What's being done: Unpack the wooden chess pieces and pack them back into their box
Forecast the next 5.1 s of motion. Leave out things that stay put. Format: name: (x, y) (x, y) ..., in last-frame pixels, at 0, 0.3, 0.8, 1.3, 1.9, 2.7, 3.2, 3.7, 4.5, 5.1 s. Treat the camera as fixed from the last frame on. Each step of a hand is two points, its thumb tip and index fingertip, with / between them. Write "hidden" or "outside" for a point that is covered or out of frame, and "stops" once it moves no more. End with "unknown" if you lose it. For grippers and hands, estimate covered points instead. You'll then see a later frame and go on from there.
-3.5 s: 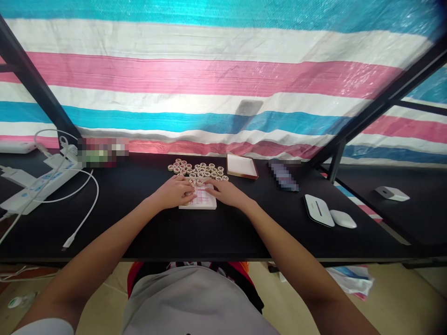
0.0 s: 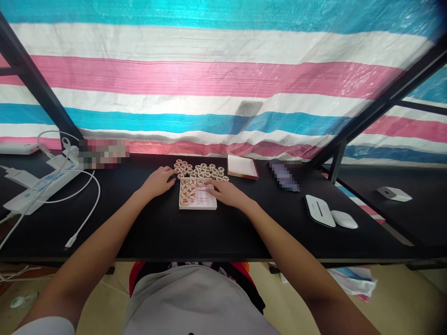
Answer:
round wooden chess piece with red character: (177, 171) (177, 175) (173, 177) (191, 198) (192, 200) stops
round wooden chess piece with red character: (177, 166) (177, 166) (177, 166) (177, 166) (177, 166) (177, 171) (173, 177) (174, 177) (194, 185) (199, 188)
left hand: (175, 179)/(178, 174) (176, 181)/(180, 178) (177, 180)/(175, 181) (194, 204)/(195, 205) (196, 202)/(191, 205) (175, 179)/(178, 174) (175, 179)/(173, 180) (175, 180)/(173, 181) (197, 188)/(194, 189) (201, 196)/(202, 192)

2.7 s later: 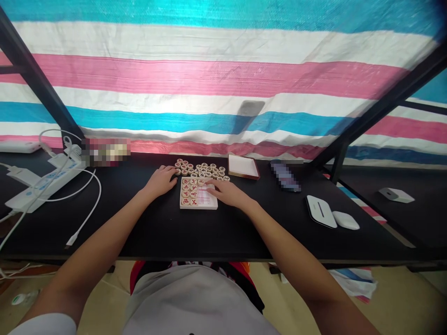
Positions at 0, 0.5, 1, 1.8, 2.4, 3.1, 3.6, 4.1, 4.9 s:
round wooden chess piece with red character: (177, 170) (174, 176) (174, 177) (195, 184) (200, 187) stops
round wooden chess piece with red character: (184, 170) (184, 170) (184, 170) (184, 170) (184, 170) (182, 171) (181, 172) (177, 176) (199, 193)
left hand: (176, 178)/(178, 173) (176, 179)/(174, 179) (176, 180)/(174, 180) (198, 188)/(194, 188) (202, 195)/(203, 192) (192, 181)/(193, 180) (180, 177)/(184, 172) (180, 179)/(178, 179) (201, 198)/(204, 199)

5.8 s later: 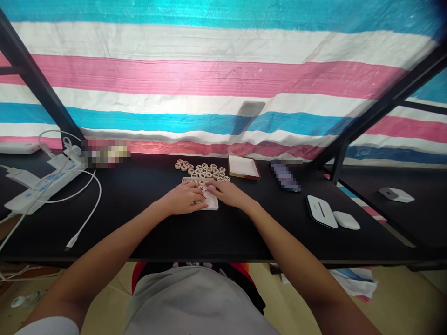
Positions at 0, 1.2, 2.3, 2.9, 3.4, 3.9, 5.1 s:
round wooden chess piece with red character: (178, 166) (178, 166) (176, 166) (173, 169) (172, 173) (176, 173) (203, 202)
left hand: (207, 206)/(204, 205) (180, 179)/(184, 173) (180, 176)/(180, 165) (176, 175)/(177, 169) (173, 175)/(174, 172) (179, 175)/(179, 173) (193, 182)/(193, 185)
right hand: (208, 189)/(205, 186) (208, 189)/(205, 186) (208, 189)/(205, 186) (207, 189)/(205, 184) (203, 199)/(205, 182) (204, 193)/(207, 179) (207, 188)/(205, 183)

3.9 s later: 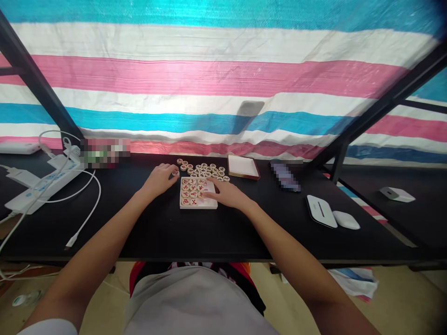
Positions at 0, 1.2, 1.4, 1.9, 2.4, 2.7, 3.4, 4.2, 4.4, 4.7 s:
round wooden chess piece with red character: (175, 173) (202, 201) stops
round wooden chess piece with red character: (184, 167) (184, 167) (184, 167) (184, 167) (181, 168) (177, 171) (192, 180) (204, 183) (208, 181) (208, 181)
left hand: (178, 175)/(178, 173) (192, 182)/(192, 185) (176, 172)/(180, 173) (176, 175)/(183, 168) (177, 176)/(184, 168) (176, 175)/(179, 173) (196, 186)/(192, 184) (198, 187)/(197, 187) (183, 176)/(183, 177) (178, 177)/(179, 178)
right hand: (203, 192)/(206, 179) (206, 188)/(204, 182) (206, 188)/(204, 183) (207, 188)/(204, 183) (206, 188)/(204, 183) (207, 188)/(204, 184) (207, 186)/(205, 181) (207, 189)/(205, 184) (211, 186)/(209, 182) (209, 186)/(207, 185)

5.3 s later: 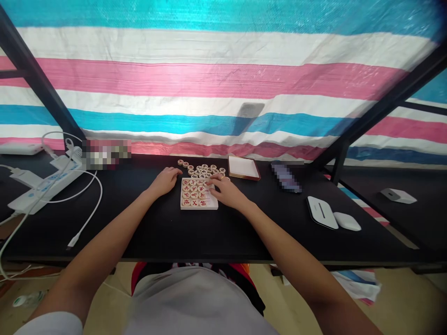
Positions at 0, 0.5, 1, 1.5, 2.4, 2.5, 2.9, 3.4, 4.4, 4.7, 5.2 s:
round wooden chess piece with red character: (191, 167) (189, 166) (171, 176) (178, 176) (200, 190) (200, 190) (209, 189) stops
left hand: (177, 175)/(182, 175) (179, 170)/(191, 166) (171, 179)/(169, 179) (179, 179)/(174, 181) (199, 195)/(196, 192) (200, 193)/(198, 191) (177, 174)/(177, 173) (177, 178)/(177, 174) stops
right hand: (210, 189)/(206, 187) (211, 189)/(205, 185) (210, 189)/(205, 184) (210, 189)/(205, 185) (202, 197)/(197, 189) (203, 196)/(200, 190) (210, 192)/(208, 190) stops

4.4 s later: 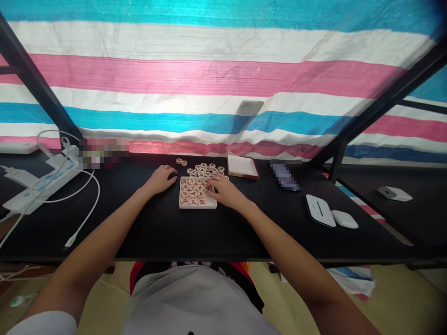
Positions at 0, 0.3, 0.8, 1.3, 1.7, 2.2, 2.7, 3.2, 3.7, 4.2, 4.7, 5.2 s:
round wooden chess piece with red character: (179, 161) (179, 161) (179, 161) (179, 161) (179, 161) (179, 161) (179, 161) (178, 163) (205, 188) (208, 192) stops
left hand: (176, 177)/(177, 174) (176, 178)/(177, 175) (176, 177)/(178, 175) (176, 178)/(177, 175) (176, 178)/(177, 176) (176, 178)/(177, 175) (177, 176)/(178, 172) (179, 165)/(178, 165) (208, 192)/(205, 191) (210, 197)/(208, 197) stops
right hand: (207, 191)/(206, 191) (206, 190)/(205, 189) (206, 190)/(205, 189) (206, 189)/(205, 189) (206, 189)/(204, 188) (206, 189)/(204, 188) (206, 190)/(204, 188) (208, 187)/(204, 188) (216, 185)/(205, 185) (216, 184)/(204, 184) (214, 184)/(204, 185) (212, 185)/(204, 185)

